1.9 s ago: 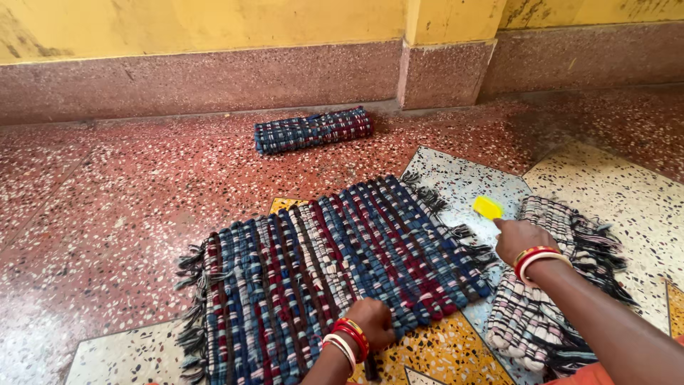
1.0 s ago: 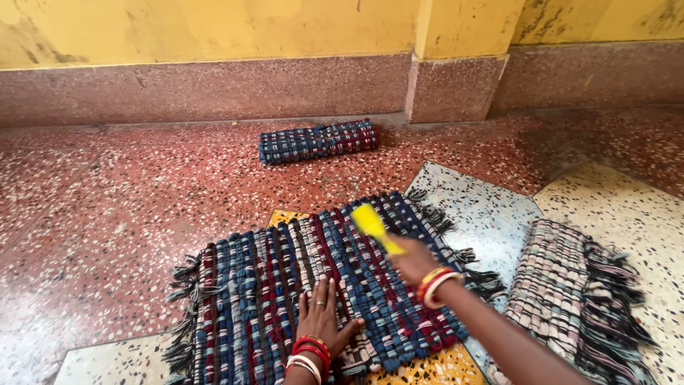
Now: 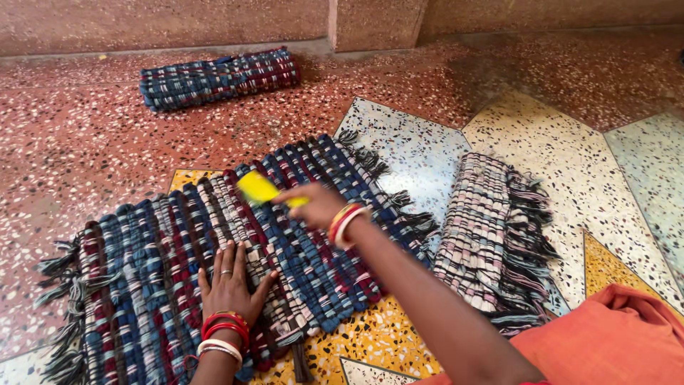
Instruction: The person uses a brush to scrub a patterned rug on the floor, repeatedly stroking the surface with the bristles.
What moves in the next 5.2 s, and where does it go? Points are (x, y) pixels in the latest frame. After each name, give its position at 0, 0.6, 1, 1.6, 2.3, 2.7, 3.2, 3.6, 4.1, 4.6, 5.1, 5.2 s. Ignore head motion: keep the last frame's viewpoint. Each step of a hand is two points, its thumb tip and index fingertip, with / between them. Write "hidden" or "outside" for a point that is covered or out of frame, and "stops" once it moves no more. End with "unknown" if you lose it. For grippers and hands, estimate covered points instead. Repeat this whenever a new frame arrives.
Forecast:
yellow scrub brush: (269, 192) (263, 182) (349, 150) (389, 153) (370, 157) (269, 232) (361, 249) (335, 265) (328, 246) (347, 216) (305, 241) (347, 216)
blue and maroon fringed woven rug: (244, 251) (250, 251) (241, 249) (237, 245) (240, 243) (223, 256) (215, 266) (215, 256) (245, 221) (282, 235) stops
left hand: (275, 273)/(239, 242) (276, 271)/(242, 240) (270, 263)/(237, 236) (262, 252)/(227, 227) (265, 256)/(225, 228) (241, 302)/(207, 252) (219, 306)/(166, 269) (192, 300)/(147, 286) (229, 290)/(194, 255) (272, 297)/(256, 296) (271, 321)/(247, 259) (271, 327)/(247, 263)
right hand: (296, 216)/(278, 202) (279, 204)/(267, 198) (351, 172)/(342, 163) (375, 180)/(369, 172) (373, 180)/(364, 171) (300, 246)/(284, 237) (394, 267)/(376, 260) (369, 285)/(350, 280) (360, 282)/(340, 279) (373, 267)/(352, 253) (333, 263)/(316, 258) (371, 237)/(359, 228)

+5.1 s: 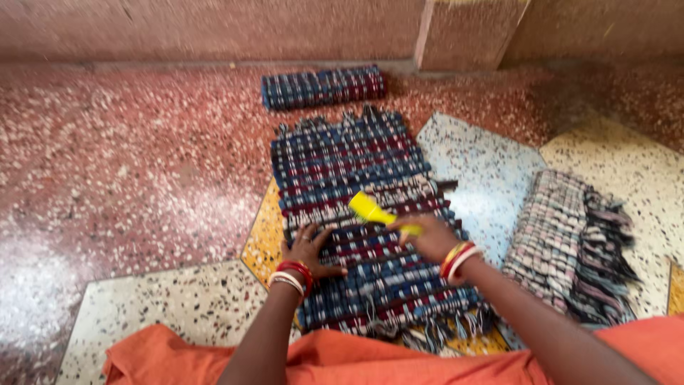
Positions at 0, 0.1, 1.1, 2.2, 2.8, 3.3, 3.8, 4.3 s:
yellow scrub brush: (381, 214) (416, 200) (436, 200) (406, 217) (396, 229) (376, 246) (396, 241) (472, 213)
blue and maroon fringed woven rug: (363, 209) (361, 211) (335, 207) (323, 212) (325, 211) (322, 209) stops
left hand: (345, 278)/(329, 227) (345, 281)/(329, 230) (329, 266)/(293, 232) (344, 290)/(316, 236) (343, 291)/(316, 235) (344, 288)/(317, 233) (344, 285)/(317, 231) (345, 282)/(317, 228)
right hand: (403, 236)/(389, 229) (436, 220)/(426, 211) (441, 227)/(434, 221) (428, 229)/(418, 220) (433, 237)/(419, 228) (412, 253)/(398, 245) (432, 250)/(416, 237) (499, 224)/(490, 210)

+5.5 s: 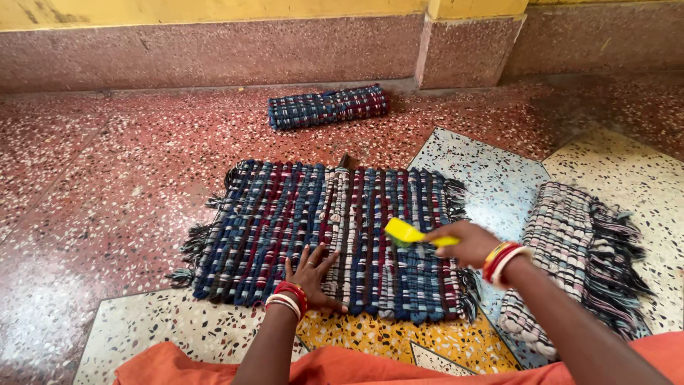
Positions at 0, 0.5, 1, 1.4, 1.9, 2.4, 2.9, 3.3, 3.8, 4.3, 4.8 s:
yellow scrub brush: (416, 234) (444, 212) (371, 256) (441, 211) (403, 228) (504, 198) (412, 243) (387, 253) (472, 214) (414, 234) (416, 235)
blue and maroon fringed woven rug: (333, 235) (332, 229) (321, 231) (324, 226) (319, 220) (320, 222) (317, 221) (317, 224) (319, 222) (320, 223) (342, 222)
left hand: (344, 315)/(337, 252) (362, 290)/(333, 242) (360, 294)/(326, 250) (360, 294)/(329, 248) (358, 290)/(331, 246) (351, 294)/(336, 249) (346, 296)/(329, 249) (348, 296)/(330, 250) (341, 268)/(313, 237) (322, 269)/(289, 262) (324, 279)/(298, 245)
right hand: (436, 252)/(425, 237) (461, 232)/(449, 227) (401, 269)/(391, 267) (460, 232)/(450, 226) (413, 258)/(405, 252) (499, 227)/(493, 222) (442, 252)/(430, 249) (418, 269)/(406, 270) (492, 236)/(478, 231) (439, 257)/(426, 252) (431, 256)/(423, 254)

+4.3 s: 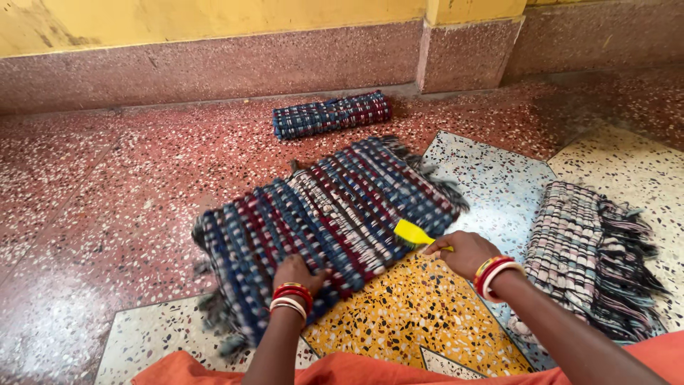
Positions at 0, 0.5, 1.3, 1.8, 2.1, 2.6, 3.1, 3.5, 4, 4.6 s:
yellow scrub brush: (420, 235) (422, 236) (417, 221) (415, 225) (356, 254) (437, 235) (388, 232) (440, 212) (365, 261) (365, 284)
blue and maroon fringed woven rug: (326, 227) (348, 225) (371, 230) (370, 226) (363, 228) (350, 228) (338, 219) (339, 220) (340, 220) (335, 226)
left hand: (330, 272)/(297, 266) (331, 281)/(305, 249) (351, 295)/(336, 252) (340, 273)/(312, 246) (324, 275)/(299, 252) (300, 264)/(281, 253) (328, 275)/(289, 251) (327, 279)/(291, 252) (319, 282)/(293, 249) (308, 286)/(282, 252)
right hand: (446, 257)/(433, 253) (438, 256)/(430, 254) (440, 237)/(430, 238) (426, 249)/(418, 249) (384, 287)/(372, 286) (458, 252)/(448, 253) (404, 265)/(395, 263) (457, 232)/(449, 230) (400, 278)/(389, 280) (408, 291)/(396, 293)

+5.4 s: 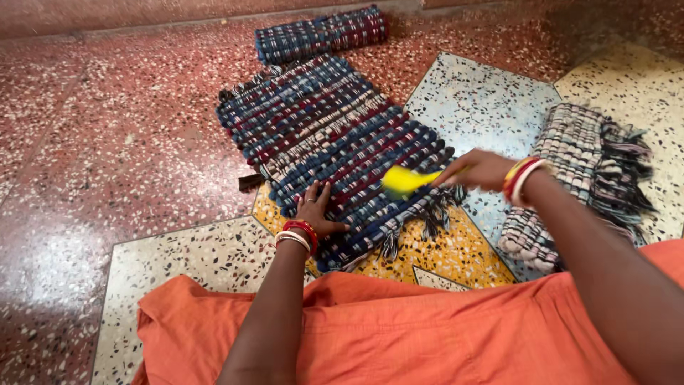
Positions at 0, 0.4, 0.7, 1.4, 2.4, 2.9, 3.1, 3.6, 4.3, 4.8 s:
yellow scrub brush: (415, 180) (389, 216) (453, 177) (424, 165) (473, 92) (487, 69) (444, 99) (413, 146) (401, 148) (408, 130)
blue and maroon fringed woven rug: (326, 150) (329, 147) (325, 148) (329, 148) (368, 171) (357, 160) (347, 158) (341, 174) (352, 188) (351, 162)
left hand: (345, 231)/(328, 185) (342, 243)/(333, 185) (341, 243)/(332, 184) (367, 235)/(351, 176) (419, 238)/(415, 234) (319, 132)/(291, 85) (365, 180)/(336, 138) (357, 231)/(366, 204) (313, 172)/(293, 160) (342, 149)/(309, 110)
right hand: (448, 185)/(436, 185) (425, 222)/(410, 221) (490, 177)/(477, 175) (450, 174)/(439, 172) (486, 120)/(477, 122) (496, 108)/(488, 105) (460, 129)/(451, 131) (432, 167)/(423, 166) (421, 169)/(414, 168) (426, 157)/(418, 155)

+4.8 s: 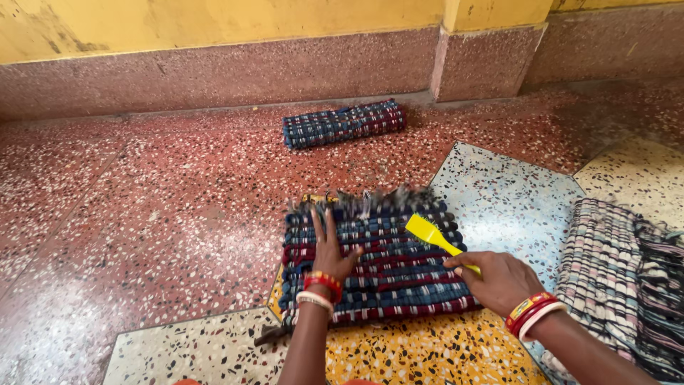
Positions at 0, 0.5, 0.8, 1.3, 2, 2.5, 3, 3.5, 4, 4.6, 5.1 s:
yellow scrub brush: (437, 238) (427, 257) (394, 271) (417, 222) (382, 259) (398, 259) (412, 263) (453, 250) (526, 230) (457, 259) (452, 246)
blue and maroon fringed woven rug: (372, 262) (370, 269) (373, 270) (364, 271) (354, 264) (353, 267) (353, 264) (358, 258) (357, 256) (367, 261) (379, 265)
left hand: (362, 247)/(328, 206) (370, 281)/(342, 254) (380, 289)/(344, 260) (405, 342)/(375, 268) (394, 323)/(358, 266) (393, 323)/(360, 265) (389, 320)/(357, 268) (378, 334)/(356, 273) (372, 336)/(354, 278) (382, 308)/(349, 285) (364, 295)/(336, 268)
right hand: (461, 271)/(450, 266) (447, 280)/(439, 276) (426, 295)/(411, 291) (431, 257)/(417, 259) (417, 282)/(406, 282) (429, 281)/(418, 282) (444, 287)/(432, 291) (480, 281)/(464, 282) (544, 268)/(533, 265) (486, 296)/(469, 291) (480, 277)/(467, 276)

